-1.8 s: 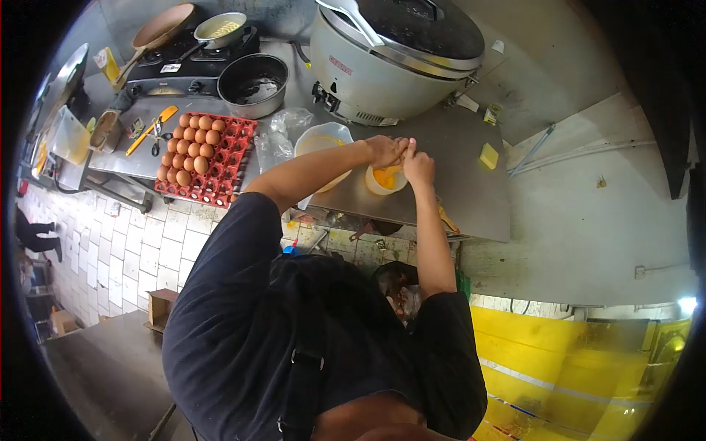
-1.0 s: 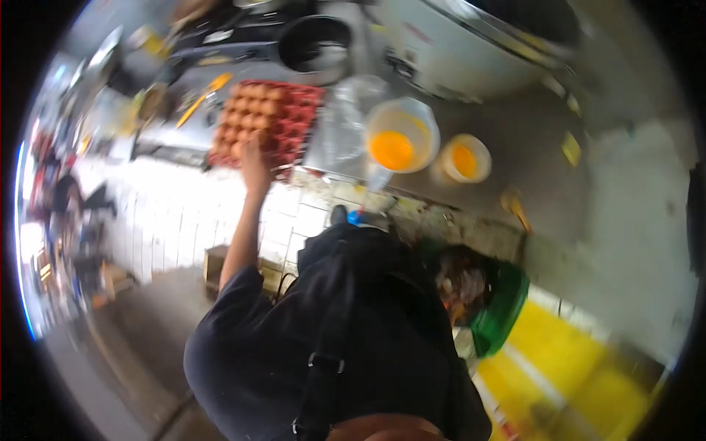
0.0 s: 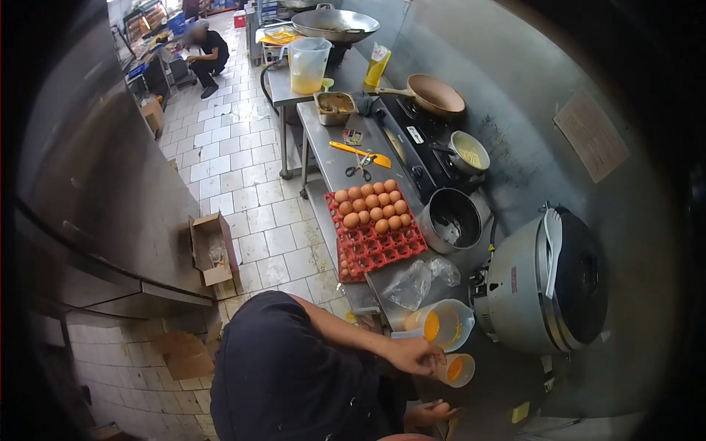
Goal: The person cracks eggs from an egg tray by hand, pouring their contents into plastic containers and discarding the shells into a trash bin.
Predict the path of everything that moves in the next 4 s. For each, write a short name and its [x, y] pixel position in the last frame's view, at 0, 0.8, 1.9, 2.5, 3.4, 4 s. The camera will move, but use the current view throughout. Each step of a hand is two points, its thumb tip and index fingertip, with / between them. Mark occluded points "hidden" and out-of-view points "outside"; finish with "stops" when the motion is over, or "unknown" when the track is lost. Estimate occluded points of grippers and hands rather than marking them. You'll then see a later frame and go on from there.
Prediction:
brown egg: [437, 363] [485, 377] [485, 368] hidden hidden hidden
brown egg: [382, 226] [382, 226] [382, 226] [385, 223] [445, 339] [444, 414]
left hand: [431, 374]/[446, 362] [475, 381]/[495, 374] [478, 372]/[496, 370] [386, 236]/[387, 226] [444, 362]/[461, 339] [430, 391]/[451, 379]
right hand: [440, 394]/[454, 398] [501, 371]/[478, 373] [488, 366]/[501, 366] outside [456, 390]/[469, 388] [446, 408]/[455, 411]

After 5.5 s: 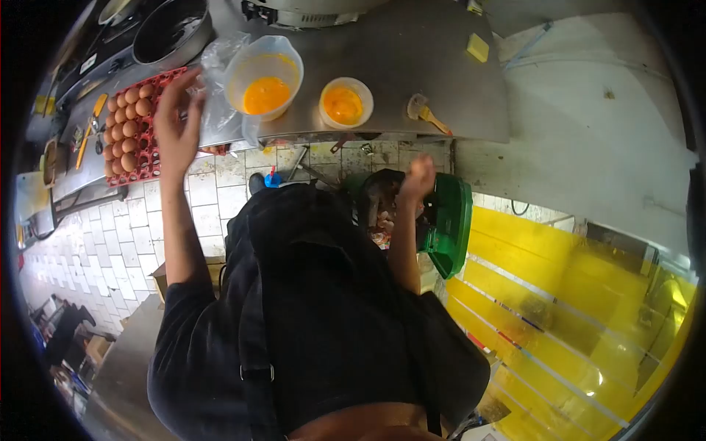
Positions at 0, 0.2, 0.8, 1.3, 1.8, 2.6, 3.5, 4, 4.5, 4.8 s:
small plastic cup: [345, 104] [345, 104] [334, 102] [349, 73] [268, 34] [356, 69] [339, 86] stops
brown egg: [147, 92] [147, 92] [147, 92] [147, 92] [147, 92] [147, 92] [143, 89] [140, 92] [326, 129] [387, 122]
left hand: [204, 94]/[201, 71] [140, 141]/[126, 141] [128, 161]/[117, 158] [128, 159]/[118, 157] [129, 161]/[117, 155] [140, 120]/[131, 111] [155, 91]/[152, 81] [143, 93]/[112, 77] [283, 166]/[261, 104] [289, 163]/[287, 129]
right hand: [428, 162]/[420, 157] [416, 200]/[417, 203] [350, 111]/[338, 119] [379, 87]/[366, 91] [317, 49]/[329, 12] [367, 80]/[353, 90] [360, 120]/[376, 113] [357, 114]/[380, 96] [304, 137]/[314, 109] [382, 113]/[380, 108]

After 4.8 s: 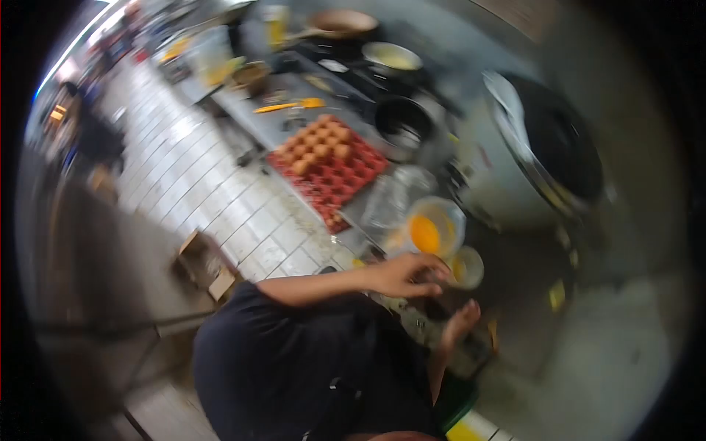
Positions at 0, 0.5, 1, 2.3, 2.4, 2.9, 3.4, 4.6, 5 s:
brown egg: [468, 314] [484, 311] [482, 263] [492, 255] [492, 250] [485, 325] hidden hidden hidden
brown egg: [299, 168] [299, 168] [299, 168] [299, 168] [299, 168] [299, 168] [298, 168] [478, 311] [487, 266]
left hand: [437, 295]/[449, 277] [445, 306]/[465, 289] [472, 272]/[476, 261] [485, 262]/[486, 253] [487, 259]/[491, 255] [439, 211]/[449, 182] [306, 169]/[302, 159] [465, 275]/[484, 262] [486, 277]/[494, 262]
right hand: [470, 306]/[470, 302] [487, 305]/[494, 299] [494, 260]/[496, 253] [502, 252]/[499, 249] [490, 253]/[498, 244] [478, 315]/[487, 309] [450, 321]/[460, 319] [477, 300]/[488, 304] [506, 259]/[484, 260]

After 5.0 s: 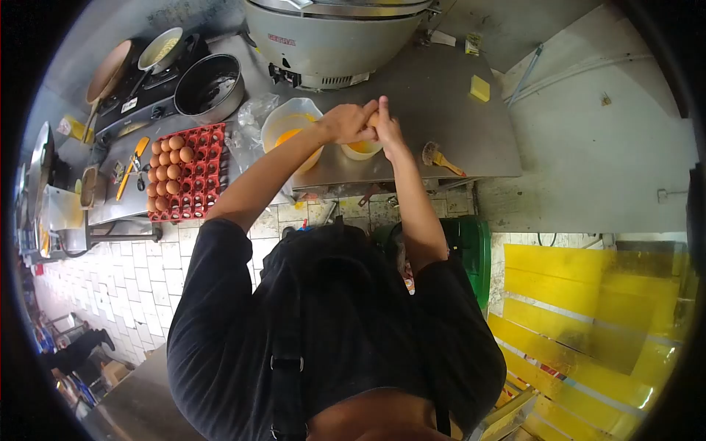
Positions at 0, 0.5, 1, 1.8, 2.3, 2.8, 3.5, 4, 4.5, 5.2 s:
brown egg: [374, 119] [368, 114] [442, 192] hidden hidden hidden hidden hidden hidden hidden
brown egg: [186, 154] [186, 154] [186, 154] [182, 147] [372, 163] [406, 158] [379, 111] [381, 112] [383, 111] [386, 120]
left hand: [375, 131]/[372, 112] [364, 124]/[364, 105] [257, 132]/[250, 109] [187, 151]/[174, 140] [301, 187]/[279, 147] [321, 154]/[321, 132] [379, 128]/[380, 103] [381, 124]/[384, 98] [380, 117]/[381, 91] [380, 139]/[380, 115]
right hand: [385, 99]/[369, 117] [374, 94]/[380, 116] [431, 191]/[433, 181] [372, 185]/[392, 167] [350, 161]/[371, 143] [394, 150]/[405, 137] [392, 89]/[371, 112] [389, 88]/[371, 112] [391, 104]/[385, 106] [402, 98]/[389, 106]

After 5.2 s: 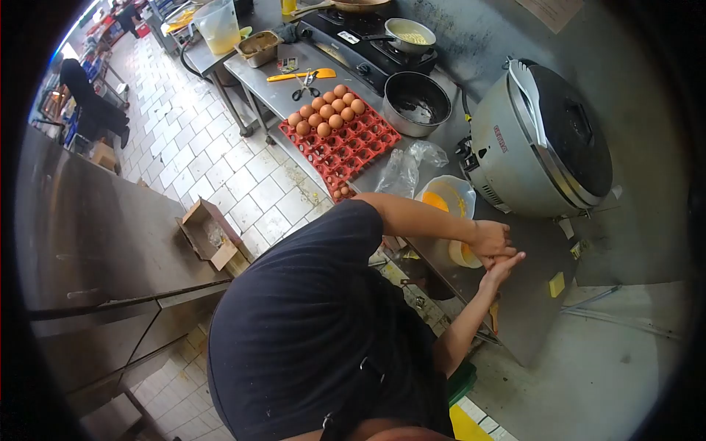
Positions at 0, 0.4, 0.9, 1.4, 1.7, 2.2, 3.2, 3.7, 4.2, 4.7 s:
brown egg: [323, 129] [323, 129] [323, 129] [323, 129] [323, 126] [352, 129] [467, 290] [495, 262] [498, 243] [477, 305]
left hand: [491, 266]/[506, 252] [489, 256]/[504, 242] [497, 257]/[524, 245] [314, 144]/[302, 123] [327, 133]/[328, 124] [351, 141]/[352, 126] [444, 269]/[455, 251] [490, 265]/[508, 256] [494, 249]/[503, 238] [481, 210]/[498, 175]
right hand: [524, 254]/[508, 248] [513, 237]/[495, 242] [512, 244]/[507, 244] [422, 351]/[428, 357] [435, 315]/[447, 321] [418, 241]/[442, 236] [469, 281]/[480, 280] [519, 259]/[507, 246] [515, 237]/[497, 248] [480, 297]/[483, 290]

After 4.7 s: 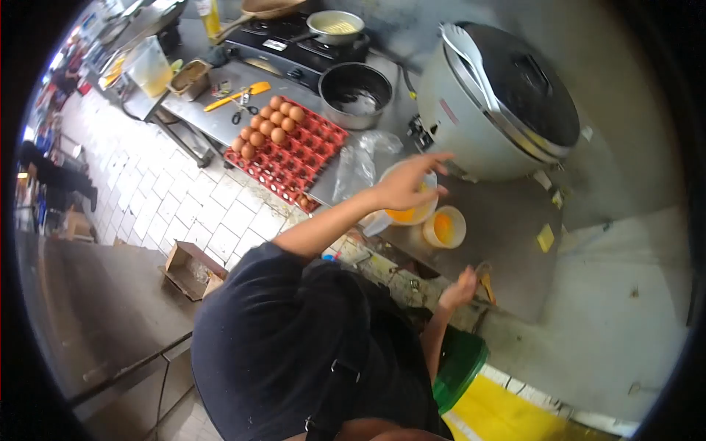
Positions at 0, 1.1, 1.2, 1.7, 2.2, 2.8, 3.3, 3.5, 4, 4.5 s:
brown egg: [278, 135] [278, 135] [278, 135] [278, 135] [278, 135] [278, 135] [281, 136] [320, 163] [411, 272] [449, 269]
left hand: [440, 195]/[450, 154] [295, 73]/[290, 74] [296, 76]/[293, 72] [293, 71]/[290, 79] [291, 68]/[292, 76] [288, 137]/[289, 127] [286, 132]/[282, 123] [320, 169]/[317, 148] [412, 278]/[415, 257] [411, 274]/[418, 262]
right hand: [467, 275]/[468, 267] [387, 330]/[394, 339] [380, 337]/[387, 346] [357, 358]/[360, 367] [360, 358]/[363, 364] [381, 349]/[384, 351] [440, 313]/[452, 310] [472, 304]/[483, 306] [401, 275]/[418, 259] [444, 263]/[458, 260]

